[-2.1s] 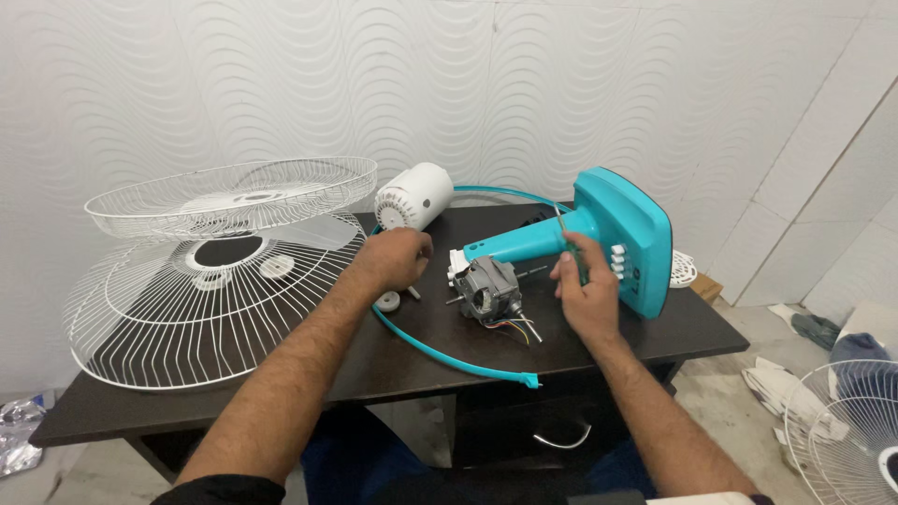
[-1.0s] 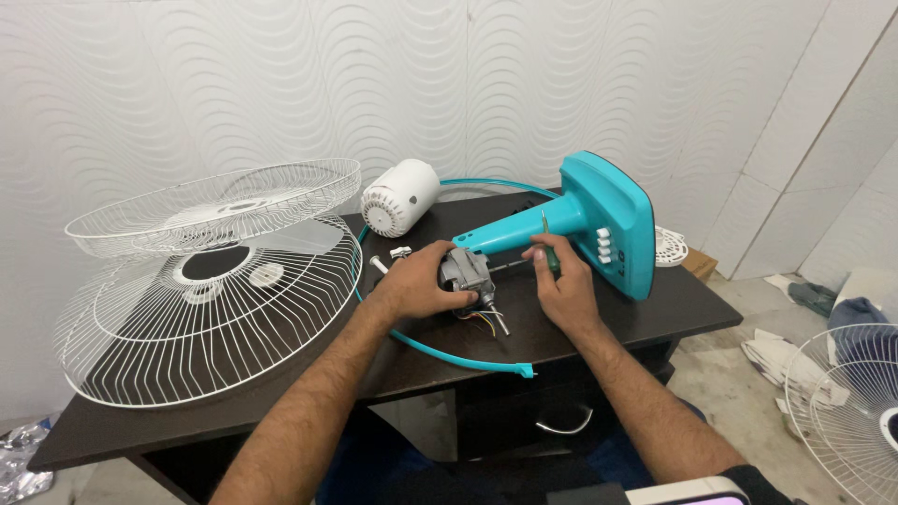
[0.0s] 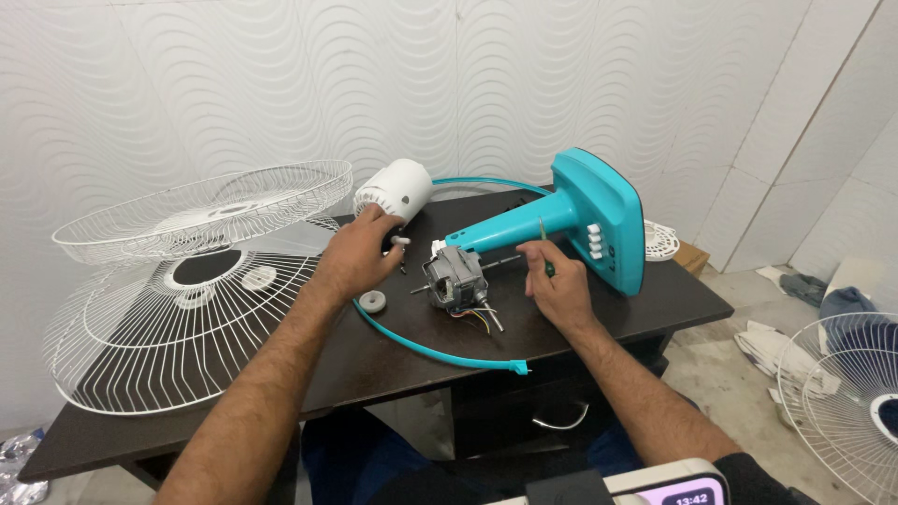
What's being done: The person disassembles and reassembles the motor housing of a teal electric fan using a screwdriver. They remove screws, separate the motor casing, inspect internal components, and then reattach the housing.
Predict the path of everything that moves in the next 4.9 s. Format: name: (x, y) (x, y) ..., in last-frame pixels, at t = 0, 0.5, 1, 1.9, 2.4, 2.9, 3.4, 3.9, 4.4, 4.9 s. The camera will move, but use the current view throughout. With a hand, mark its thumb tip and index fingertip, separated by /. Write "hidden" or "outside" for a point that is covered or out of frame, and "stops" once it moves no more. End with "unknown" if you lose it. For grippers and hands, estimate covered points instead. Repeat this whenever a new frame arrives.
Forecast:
grey metal fan motor: (456, 279) (456, 279) (465, 285) (458, 290) (451, 281) (452, 284) (442, 282) stops
white pin with black plastic cover: (389, 250) (506, 254) (512, 247) (517, 249) (516, 250) (516, 250) (514, 251) (500, 266) (491, 272) (495, 272)
left hand: (398, 251)/(397, 224) (502, 268)/(505, 235) (454, 277)/(435, 240) (441, 301)/(420, 283) (411, 272)/(406, 253) (441, 312)/(445, 261) (405, 288)/(422, 258) (370, 246)/(377, 232) (395, 252)/(392, 243) (464, 299)/(446, 248)
right hand: (528, 251)/(519, 251) (516, 265)/(515, 259) (529, 254)/(527, 254) (540, 250)/(535, 255) (540, 249)/(535, 255) (540, 253)/(533, 257) (538, 250)/(533, 256) (519, 269)/(525, 268) (511, 274)/(518, 272) (521, 256)/(521, 257)

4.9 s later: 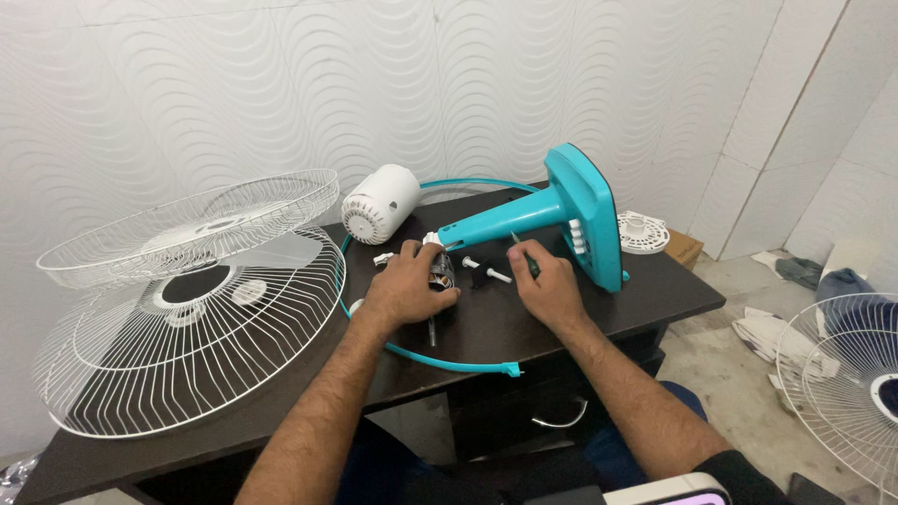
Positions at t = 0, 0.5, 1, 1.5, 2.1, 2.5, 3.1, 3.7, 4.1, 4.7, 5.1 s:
grey metal fan motor: (432, 278) (424, 292) (424, 292) (438, 290) (422, 279) (410, 276) (412, 278) (379, 180) (361, 189) (423, 259) (429, 264)
green-handled screwdriver: (528, 260) (526, 260) (522, 259) (521, 257) (520, 265) (519, 270) (507, 278) stops
teal fan base with neck: (561, 209) (561, 209) (561, 209) (561, 209) (561, 209) (561, 209) (561, 209) (564, 200) (593, 126) (584, 141) (590, 144)
left hand: (456, 297)/(436, 246) (414, 285)/(424, 239) (416, 288)/(400, 253) (470, 309)/(434, 258) (456, 302)/(412, 256) (437, 297)/(398, 253) (437, 300)/(398, 255) (412, 196)/(367, 153) (392, 207)/(347, 162) (442, 281)/(414, 234) (447, 284)/(417, 240)
right hand: (510, 251)/(511, 252) (509, 253)/(510, 253) (506, 258)/(506, 257) (508, 254)/(502, 249) (502, 260)/(501, 256) (491, 265)/(508, 268) (607, 195)/(669, 151) (584, 214)/(604, 201) (611, 150)/(630, 140) (600, 161)/(622, 152) (604, 165)/(625, 156)

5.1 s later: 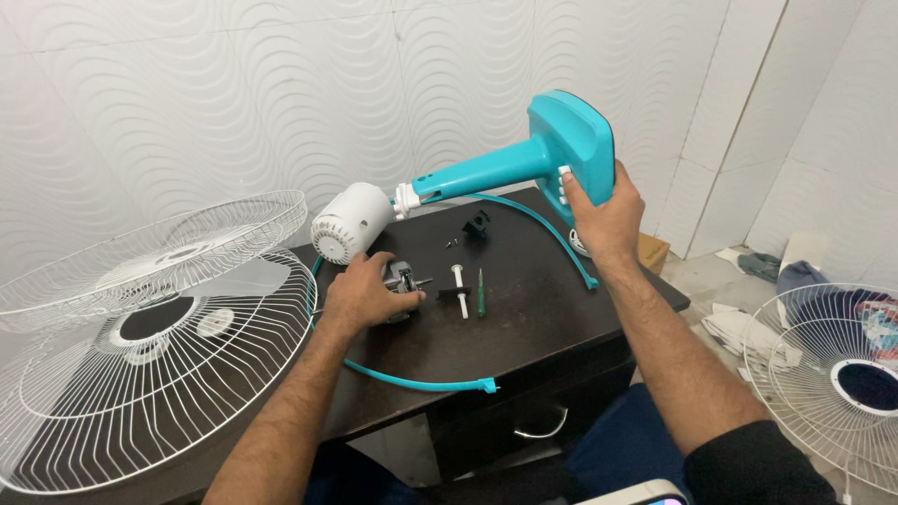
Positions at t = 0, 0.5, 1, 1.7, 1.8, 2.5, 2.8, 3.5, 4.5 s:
teal fan base with neck: (551, 156) (559, 157) (568, 160) (566, 171) (568, 168) (541, 171) (521, 194) (506, 210) (511, 211)
black plastic gearbox housing: (476, 224) (476, 224) (476, 224) (487, 231) (489, 232) (501, 240) (441, 227) (413, 241) (450, 281)
left hand: (420, 302)/(388, 258) (476, 274)/(459, 240) (511, 257)/(495, 231) (479, 244)/(469, 229) (467, 239)/(470, 233) (485, 250)/(495, 253) (429, 238)/(439, 238) (402, 262)/(415, 222) (439, 302)/(444, 260)
right hand: (567, 176)/(586, 166) (572, 180)/(593, 174) (582, 190)/(607, 178) (579, 197)/(602, 189) (579, 196)/(599, 190) (553, 195)/(579, 178) (532, 216)/(559, 191) (514, 236)/(543, 214) (466, 281)/(469, 255)

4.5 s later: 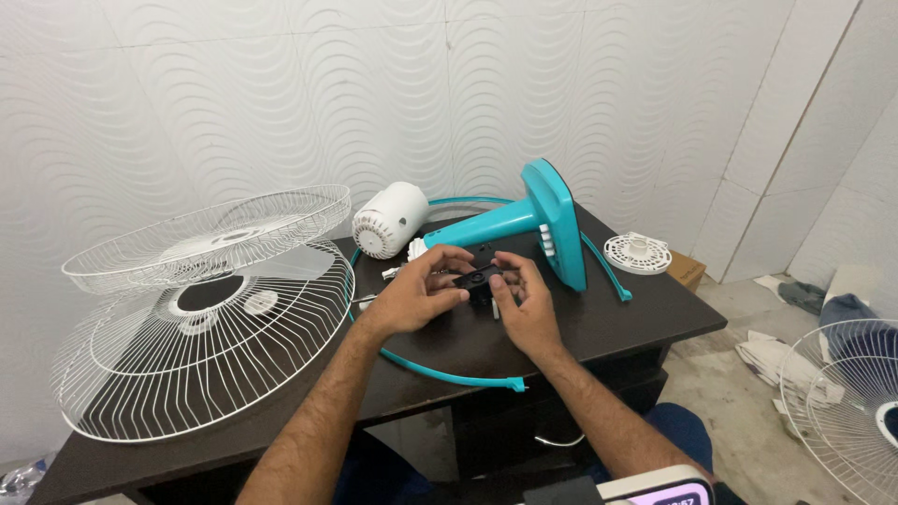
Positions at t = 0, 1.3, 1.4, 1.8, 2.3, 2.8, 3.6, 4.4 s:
black plastic gearbox housing: (477, 279) (510, 275) (512, 272) stops
left hand: (466, 297)/(473, 258) (409, 276)/(410, 273) (403, 276)/(404, 270) (436, 295)/(417, 264) (410, 287)/(411, 270) (437, 311)/(432, 266) (419, 278)/(423, 265) (416, 285)/(419, 267)
right hand: (492, 280)/(497, 256) (518, 265)/(526, 256) (520, 264)/(529, 254) (528, 260)/(536, 251) (528, 260)/(537, 252) (528, 261)/(538, 251) (529, 261)/(537, 252) (534, 262)/(530, 260)

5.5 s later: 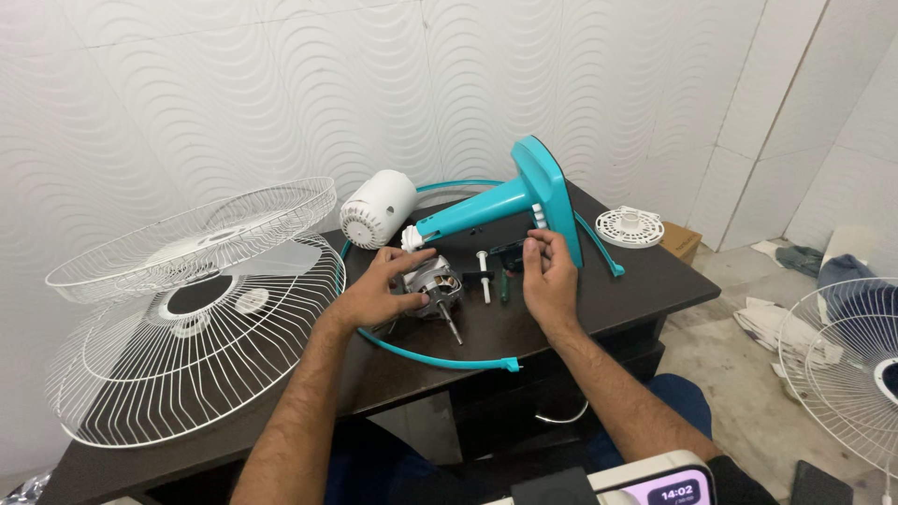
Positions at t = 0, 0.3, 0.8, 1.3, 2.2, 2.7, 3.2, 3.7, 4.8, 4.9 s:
grey metal fan motor: (432, 285) (442, 294) (443, 291) (445, 290) (424, 288) (421, 289) (415, 287) (388, 261) (378, 249) (381, 247)
left hand: (426, 306)/(431, 256) (408, 295)/(441, 256) (448, 302)/(433, 262) (413, 293)/(440, 265) (415, 296)/(417, 260) (396, 279)/(419, 255) (424, 296)/(417, 254) (354, 253)/(368, 236) (344, 244)/(380, 237) (350, 243)/(378, 237)

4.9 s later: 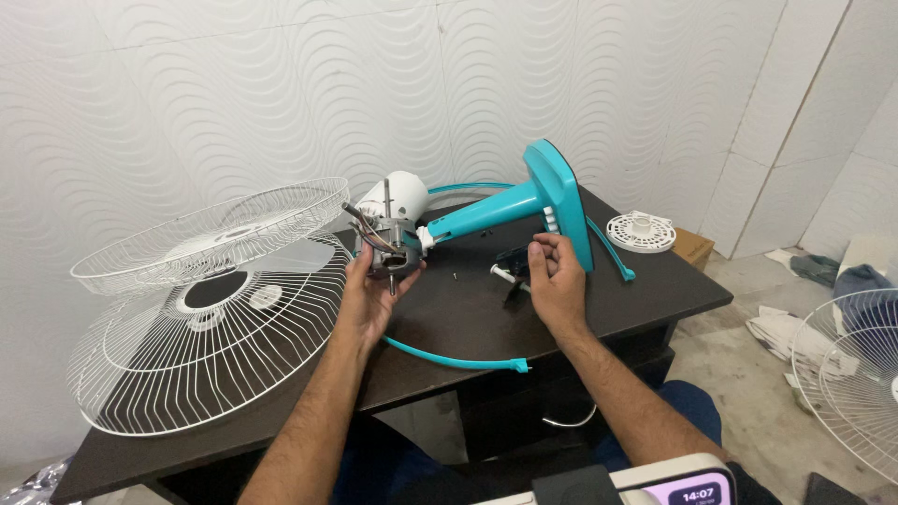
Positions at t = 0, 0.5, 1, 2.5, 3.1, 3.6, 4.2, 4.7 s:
grey metal fan motor: (393, 247) (368, 256) (386, 256) (401, 256) (401, 257) (401, 259) (412, 266) (415, 267)
black plastic gearbox housing: (518, 261) (516, 263) (502, 263) (430, 266) (444, 256) (448, 281) (442, 274) (441, 275)
left hand: (364, 243)/(391, 237) (328, 242)/(387, 243) (354, 248)/(390, 239) (375, 252)/(394, 242) (370, 250)/(395, 241) (373, 250)/(399, 242) (389, 256)/(411, 252) (385, 253)/(431, 260)
right hand: (532, 248)/(534, 240) (532, 248)/(533, 240) (510, 261)/(513, 243) (442, 265)/(433, 283) (462, 260)/(450, 241) (464, 296)/(442, 254) (442, 276)/(445, 255) (439, 251)/(461, 263)

